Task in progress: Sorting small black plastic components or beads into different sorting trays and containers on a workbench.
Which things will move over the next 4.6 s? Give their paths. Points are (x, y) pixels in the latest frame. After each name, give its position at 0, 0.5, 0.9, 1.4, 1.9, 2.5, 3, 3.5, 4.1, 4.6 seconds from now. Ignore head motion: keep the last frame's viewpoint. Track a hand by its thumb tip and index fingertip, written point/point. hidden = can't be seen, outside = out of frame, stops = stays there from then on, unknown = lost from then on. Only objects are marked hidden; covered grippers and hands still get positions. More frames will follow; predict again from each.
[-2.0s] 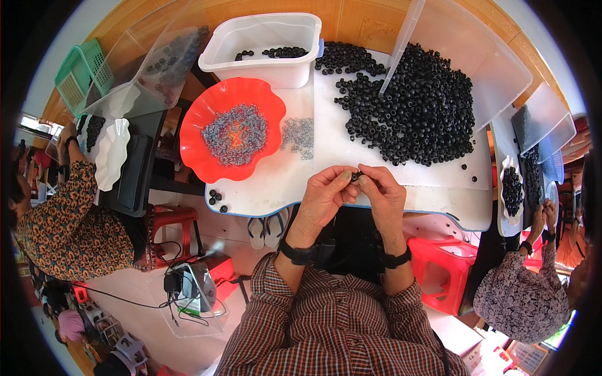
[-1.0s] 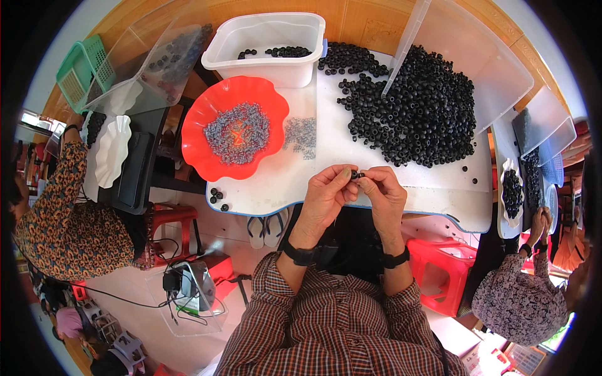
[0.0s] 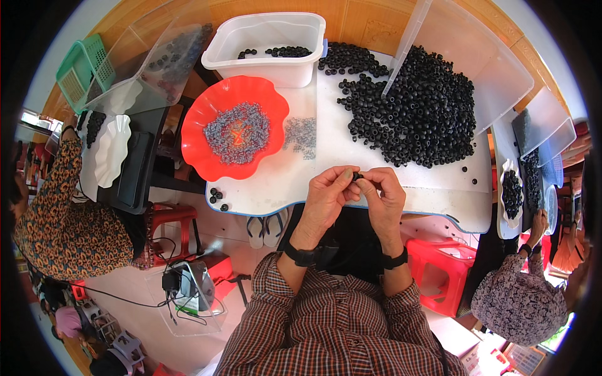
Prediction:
black round plastic bead: (356, 176) (361, 179) (357, 180) (353, 180) (348, 181) (348, 181) (358, 183) (369, 184) stops
left hand: (345, 172)/(356, 169) (352, 177)/(359, 171) (358, 178)/(362, 172) (355, 178)/(360, 174) (337, 177)/(350, 171) (339, 177)/(350, 171) (351, 183)/(357, 178) (365, 191)/(369, 175) (368, 193)/(369, 178) (363, 194)/(366, 179)
right hand: (361, 181)/(365, 176) (366, 182)/(369, 178) (365, 185)/(369, 180) (363, 187)/(366, 182) (373, 184)/(371, 181) (371, 185)/(370, 182) (363, 190)/(362, 179) (378, 188)/(377, 181) stops

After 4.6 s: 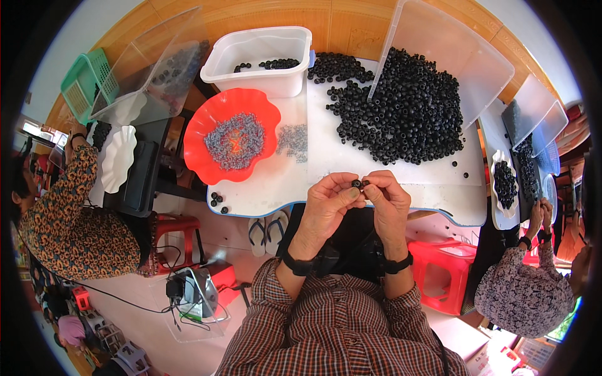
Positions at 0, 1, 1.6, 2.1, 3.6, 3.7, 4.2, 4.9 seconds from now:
black round plastic bead: (356, 183) (351, 181) (354, 185) (355, 185) hidden hidden (343, 187) (340, 187)
left hand: (352, 191)/(354, 177) (349, 187)/(349, 174) (351, 192)/(352, 178) (350, 192)/(354, 178) (348, 188)/(353, 184) (348, 187)/(352, 183) (333, 186)/(344, 178) (330, 183)/(341, 178)
right hand: (368, 187)/(366, 181) (362, 192)/(362, 183) (368, 188)/(368, 182) (363, 189)/(363, 183) (355, 194)/(356, 189) stops

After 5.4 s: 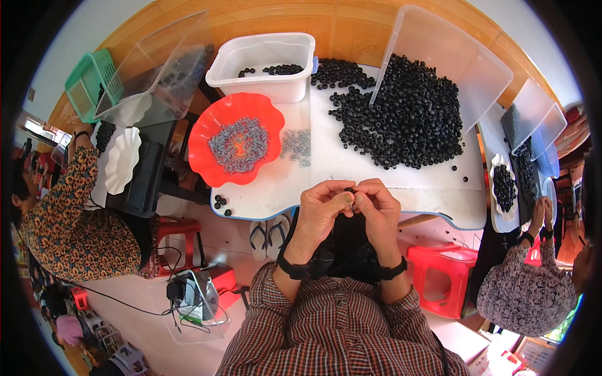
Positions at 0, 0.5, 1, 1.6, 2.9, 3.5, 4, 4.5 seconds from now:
black round plastic bead: hidden hidden hidden hidden (340, 155) (341, 156) (347, 170) (342, 178)
left hand: (347, 195)/(351, 185) (355, 200)/(359, 185) (326, 128)/(329, 127) (329, 115)/(329, 113) (341, 163)/(339, 153) (344, 160)/(340, 150) (343, 175)/(347, 163) (336, 180)/(343, 170)
right hand: (357, 196)/(356, 191) (365, 192)/(362, 193) (365, 179)/(367, 177) stops

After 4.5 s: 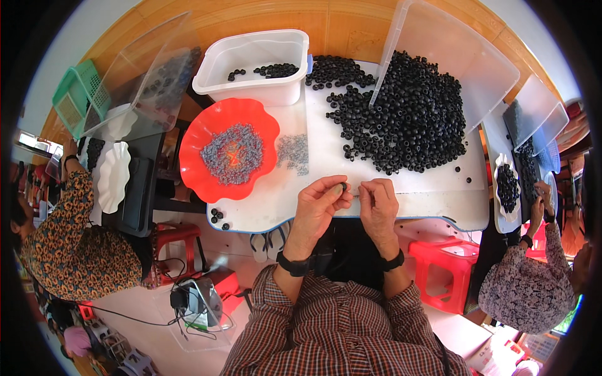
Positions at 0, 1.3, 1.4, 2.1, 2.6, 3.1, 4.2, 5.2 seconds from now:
black round plastic bead: (343, 186) (344, 194) (342, 193) (299, 203) (297, 203) (291, 203) (288, 204) (296, 201)
left hand: (336, 189)/(344, 178) (340, 197)/(345, 185) (339, 198)/(343, 185) (296, 206)/(300, 194) (292, 206)/(296, 194) (285, 207)/(290, 195) (282, 207)/(286, 195) (289, 206)/(294, 191)
right hand: (364, 188)/(367, 186) (372, 172)/(376, 171) (368, 172)/(371, 171) (313, 182)/(311, 174) (314, 186)/(313, 177) (313, 186)/(312, 182) (302, 186)/(302, 177) (314, 191)/(316, 188)

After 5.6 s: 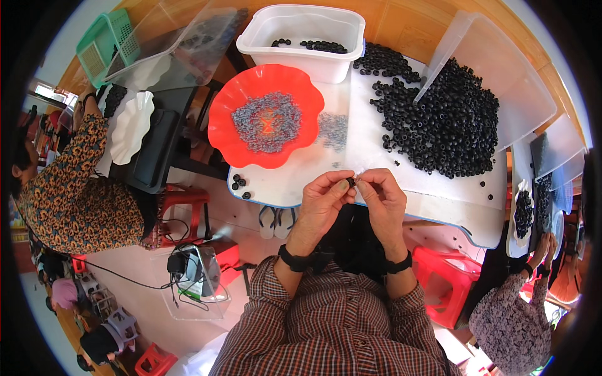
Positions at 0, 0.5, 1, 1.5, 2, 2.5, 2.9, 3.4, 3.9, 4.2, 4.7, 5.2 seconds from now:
black round plastic bead: (350, 181) (355, 186) (363, 190) (370, 186) (372, 179) (376, 182) (372, 180) stops
small black plastic insert: (397, 164) (397, 164) (397, 164) (397, 164) (397, 163) (385, 172) (383, 175) (377, 179) (377, 179) (378, 179) stops
left hand: (342, 183)/(350, 173) (348, 187)/(354, 176) (355, 189)/(362, 181) (364, 183)/(372, 177) (365, 177)/(374, 171) (371, 181)/(380, 171) (365, 177)/(376, 170) stops
right hand: (361, 184)/(363, 180) (364, 189)/(366, 184) (371, 194)/(372, 189) (385, 184)/(387, 180) (399, 168)/(401, 163) (390, 178)/(390, 171) (385, 180)/(386, 175) (378, 184)/(381, 178) (379, 183)/(382, 178) (381, 183)/(383, 178) stops

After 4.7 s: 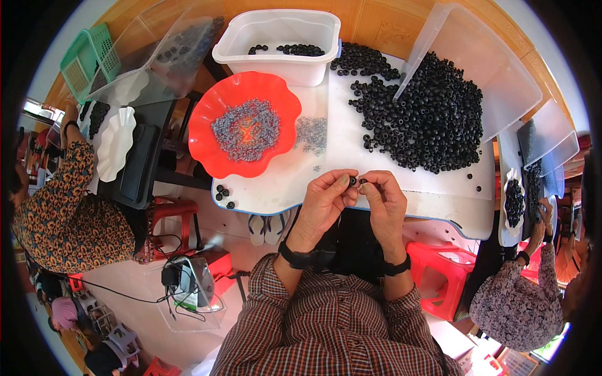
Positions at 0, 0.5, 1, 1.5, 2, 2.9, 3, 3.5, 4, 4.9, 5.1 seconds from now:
black round plastic bead: (353, 180) (354, 179) (354, 181) (356, 182) (355, 182) (364, 187) (363, 187) (358, 187) (353, 187) (347, 188) (356, 184)
left hand: (343, 177)/(354, 172) (346, 178)/(355, 172) (345, 178)/(354, 172) (347, 179)/(356, 173) (346, 180)/(355, 172) (357, 183)/(365, 181) (358, 183)/(367, 181) (360, 188)/(367, 185) (343, 182)/(356, 180) (334, 182)/(349, 176) (346, 178)/(358, 175)

